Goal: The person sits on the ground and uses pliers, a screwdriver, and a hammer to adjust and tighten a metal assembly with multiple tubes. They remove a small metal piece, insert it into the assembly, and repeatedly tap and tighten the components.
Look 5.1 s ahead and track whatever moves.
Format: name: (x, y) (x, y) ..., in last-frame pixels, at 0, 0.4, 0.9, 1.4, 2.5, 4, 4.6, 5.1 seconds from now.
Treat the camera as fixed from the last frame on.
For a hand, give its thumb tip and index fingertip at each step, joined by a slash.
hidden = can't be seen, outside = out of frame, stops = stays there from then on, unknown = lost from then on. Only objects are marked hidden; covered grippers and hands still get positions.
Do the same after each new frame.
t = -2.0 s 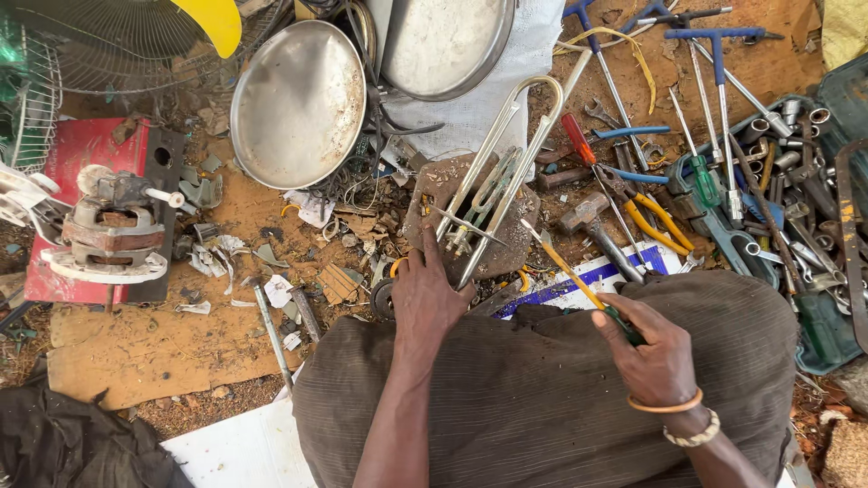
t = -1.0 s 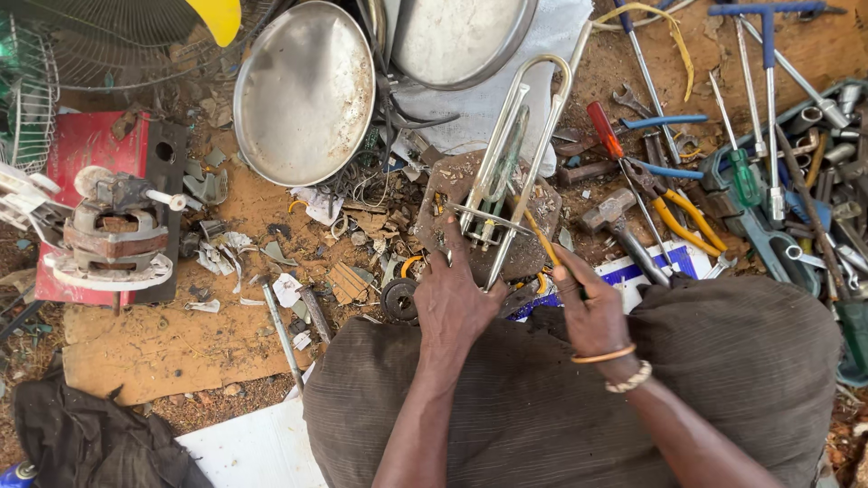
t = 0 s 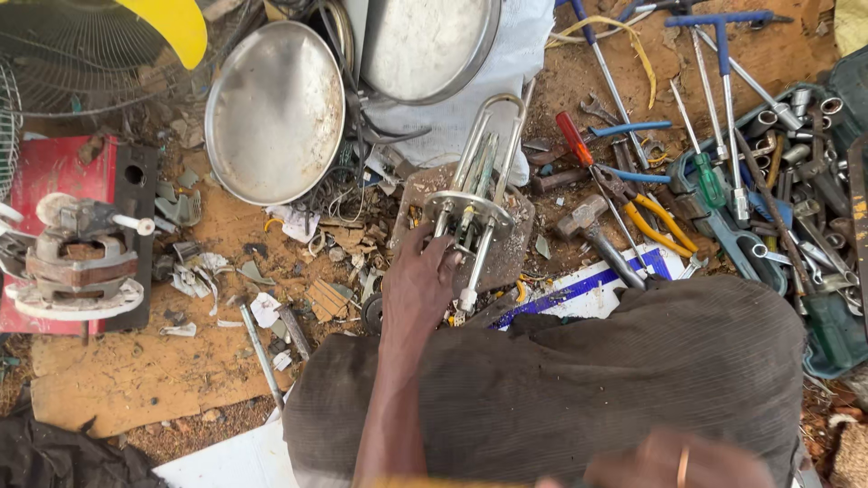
metal heating element assembly with tubes and round flange: (479, 183) (477, 187) (479, 186) (476, 183) (481, 185) (476, 209) (480, 234) (391, 236)
yellow-shaft screwdriver with green handle: (448, 481) (531, 355) (600, 250) (647, 179) (637, 194) stops
left hand: (452, 259)/(447, 240) (448, 260)/(448, 245) (443, 268)/(452, 245) (445, 266)/(448, 229) (442, 268)/(454, 239) (480, 275)/(432, 230) (453, 297)/(440, 258) (391, 255)/(395, 230)
right hand: (570, 439)/(563, 400) (504, 458)/(488, 433) (496, 428)/(483, 412) (660, 206)/(661, 193) (473, 294)/(477, 279) (466, 331)/(473, 302) (448, 382)/(466, 338) (488, 331)/(481, 287)

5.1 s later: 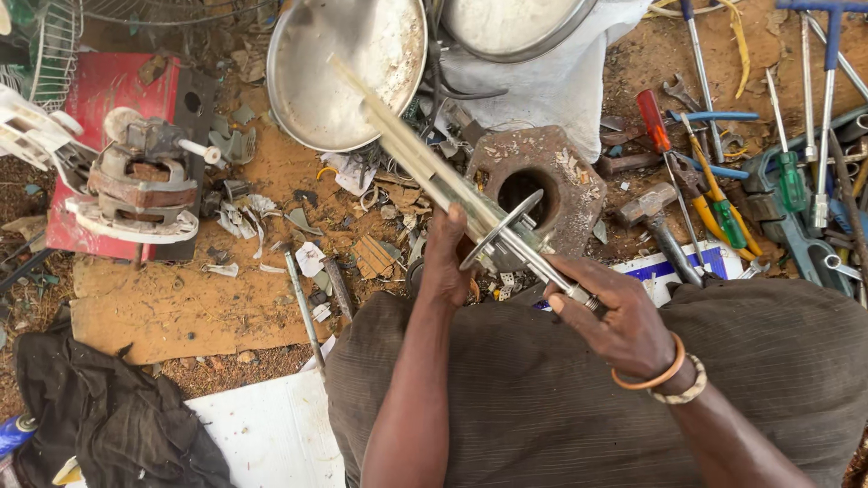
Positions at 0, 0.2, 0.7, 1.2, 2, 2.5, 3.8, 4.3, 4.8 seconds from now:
metal heating element assembly with tubes and round flange: (458, 198) (437, 196) (459, 191) (491, 188) (519, 198) (503, 194) (487, 185) (504, 185) (506, 200)
yellow-shaft screwdriver with green handle: (713, 187) (713, 187) (713, 187) (713, 187) (713, 187) (713, 187) (714, 182) (738, 175) (644, 227)
left hand: (460, 217)/(451, 194) (449, 216)/(470, 199) (483, 237)/(465, 182) (478, 222)/(462, 174) (540, 249)/(466, 177) (517, 234)/(465, 177) (503, 229)/(474, 189) (507, 237)/(487, 184) (500, 242)/(481, 190)
right hand: (555, 306)/(550, 262) (568, 277)/(564, 235) (541, 281)/(553, 236) (575, 271)/(562, 254) (565, 295)/(557, 246) (555, 282)/(552, 239) (701, 214)/(724, 191) (709, 222)/(721, 199) (691, 255)/(679, 218)

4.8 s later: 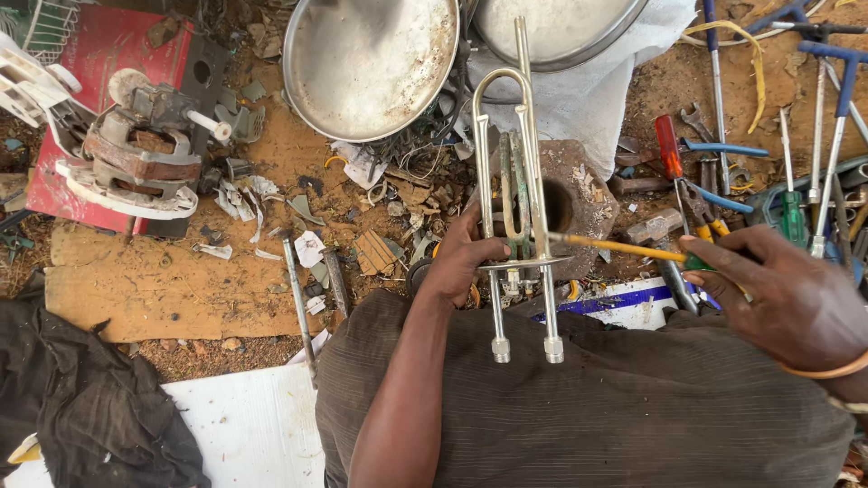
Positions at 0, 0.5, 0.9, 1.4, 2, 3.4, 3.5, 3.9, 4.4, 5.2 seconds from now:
metal heating element assembly with tubes and round flange: (517, 210) (506, 211) (506, 213) (513, 224) (523, 226) (502, 201) (502, 201) (499, 206) (510, 204) (496, 212)
yellow-shaft screwdriver with green handle: (651, 252) (619, 240) (597, 263) (687, 242) (632, 291) (577, 193) (564, 195) (573, 199) (609, 245) (503, 234)
left hand: (507, 252)/(491, 198) (501, 254)/(501, 215) (501, 258)/(498, 231) (505, 262)/(498, 226) (520, 235)/(503, 220) (440, 192)/(420, 194) (445, 195)/(411, 202) (438, 194)/(415, 186) (478, 211)/(421, 199) (462, 215)/(435, 194)
right hand: (696, 285)/(688, 247) (653, 256)/(651, 231) (621, 287)/(617, 264) (735, 275)/(731, 244) (688, 346)/(679, 291) (650, 208)/(684, 208) (640, 203)/(682, 204) (633, 213)/(657, 211) (655, 251)/(652, 237) (577, 241)/(593, 229)

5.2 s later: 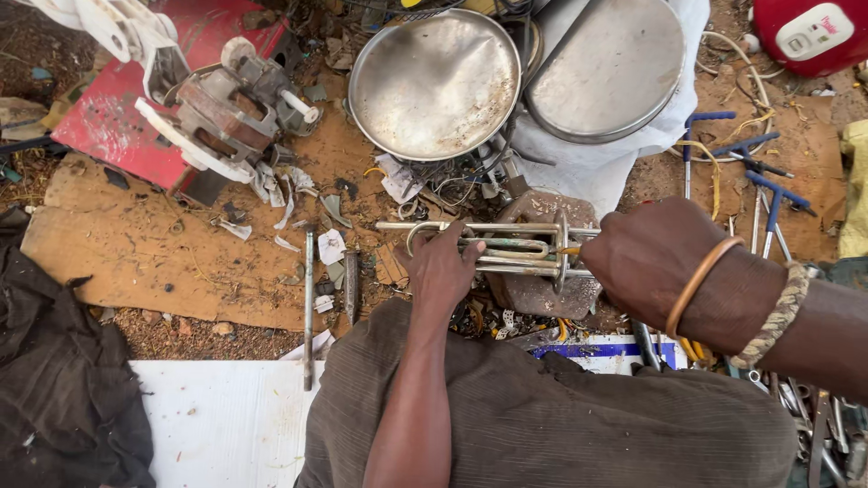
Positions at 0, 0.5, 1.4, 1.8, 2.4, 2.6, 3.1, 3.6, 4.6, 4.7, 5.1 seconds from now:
metal heating element assembly with tubes and round flange: (513, 249) (521, 250) (525, 252) stops
yellow-shaft screwdriver with green handle: (572, 251) (574, 247) (603, 272) (613, 286) (612, 292) (608, 264) (579, 248) (578, 247) (612, 291) (611, 293) (608, 279)
left hand: (483, 246)/(459, 224) (480, 244)/(457, 238) (517, 266)/(472, 214) (521, 285)/(472, 219) (484, 246)/(453, 220) (478, 247)/(457, 227) (485, 245)/(478, 230) (484, 249)/(481, 230) (486, 252)/(484, 230) (493, 257)/(484, 233) (479, 235)/(481, 228)
right hand: (609, 275)/(624, 267) (625, 246)/(635, 250) (665, 325)/(632, 274) (681, 348)/(636, 299) (686, 372)/(648, 325) (662, 312)/(660, 287) (629, 283)/(649, 267) (630, 278)/(632, 254) (687, 354)/(639, 319) (684, 357)/(636, 321) (674, 328)/(626, 287)

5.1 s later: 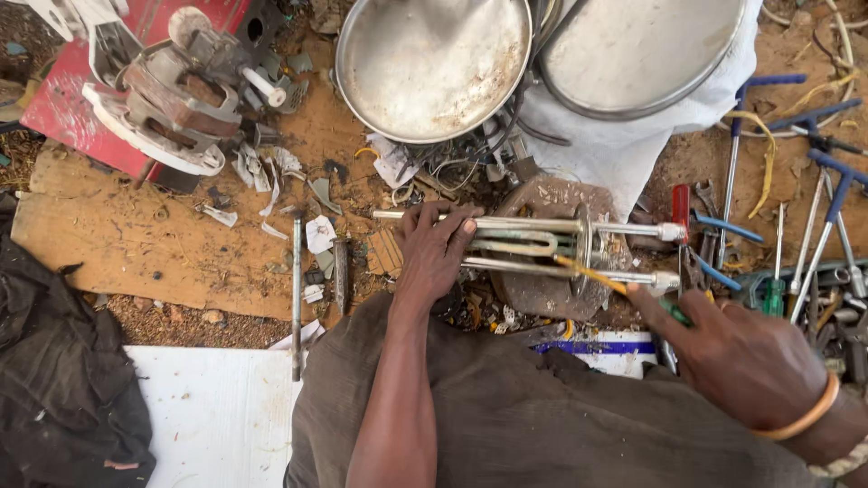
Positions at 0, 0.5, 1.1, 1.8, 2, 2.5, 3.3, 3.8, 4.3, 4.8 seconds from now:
metal heating element assembly with tubes and round flange: (532, 244) (536, 248) (533, 245) (539, 272) (550, 285) (704, 341) (629, 271) (632, 267) (643, 289) (637, 283)
yellow-shaft screwdriver with green handle: (613, 285) (618, 278) (690, 303) (794, 444) stops
left hand: (474, 224)/(479, 215) (472, 222)/(480, 219) (477, 219)/(468, 207) (540, 274)/(532, 242) (565, 280)/(565, 255) (688, 316)/(694, 290) (610, 233)/(604, 217) (611, 180)/(596, 189) (628, 184)/(612, 190) (673, 186)/(636, 192)
right hand: (690, 337)/(638, 289) (699, 337)/(648, 295) (728, 355)/(722, 318) (537, 320)/(591, 222) (612, 339)/(620, 260) (822, 445)/(819, 328) (700, 324)/(712, 258) (710, 309)/(723, 275) (723, 347)/(725, 303) (681, 349)/(718, 295)

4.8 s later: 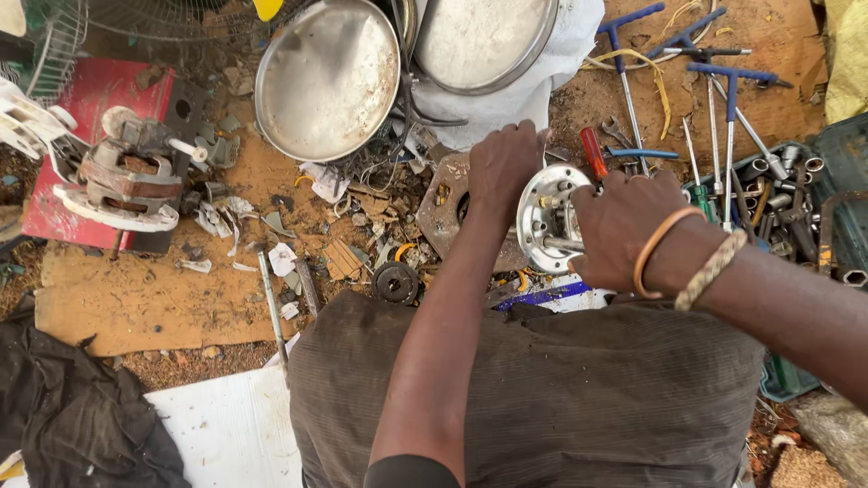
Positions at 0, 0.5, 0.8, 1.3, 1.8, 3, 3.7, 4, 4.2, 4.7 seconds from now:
metal heating element assembly with tubes and round flange: (542, 217) (548, 228) (547, 246) (532, 242) (587, 236) (428, 241) (445, 200) (449, 204) (457, 201) (480, 195)
left hand: (550, 127)/(529, 142) (539, 101)/(525, 113) (524, 84)/(513, 101) (488, 99)/(474, 118) (471, 152)/(467, 167) (358, 203)/(379, 220) (534, 161)/(505, 153) (536, 156)/(509, 154) (522, 173)/(511, 154) (373, 201)/(333, 194)
right hand: (577, 258)/(601, 204) (575, 265)/(613, 231) (572, 288)/(607, 243) (573, 302)/(595, 240) (683, 293)/(682, 245) (500, 255)/(487, 238) (521, 174)/(506, 165) (536, 150)/(573, 120) (517, 149)/(528, 135) (524, 151)/(527, 155)

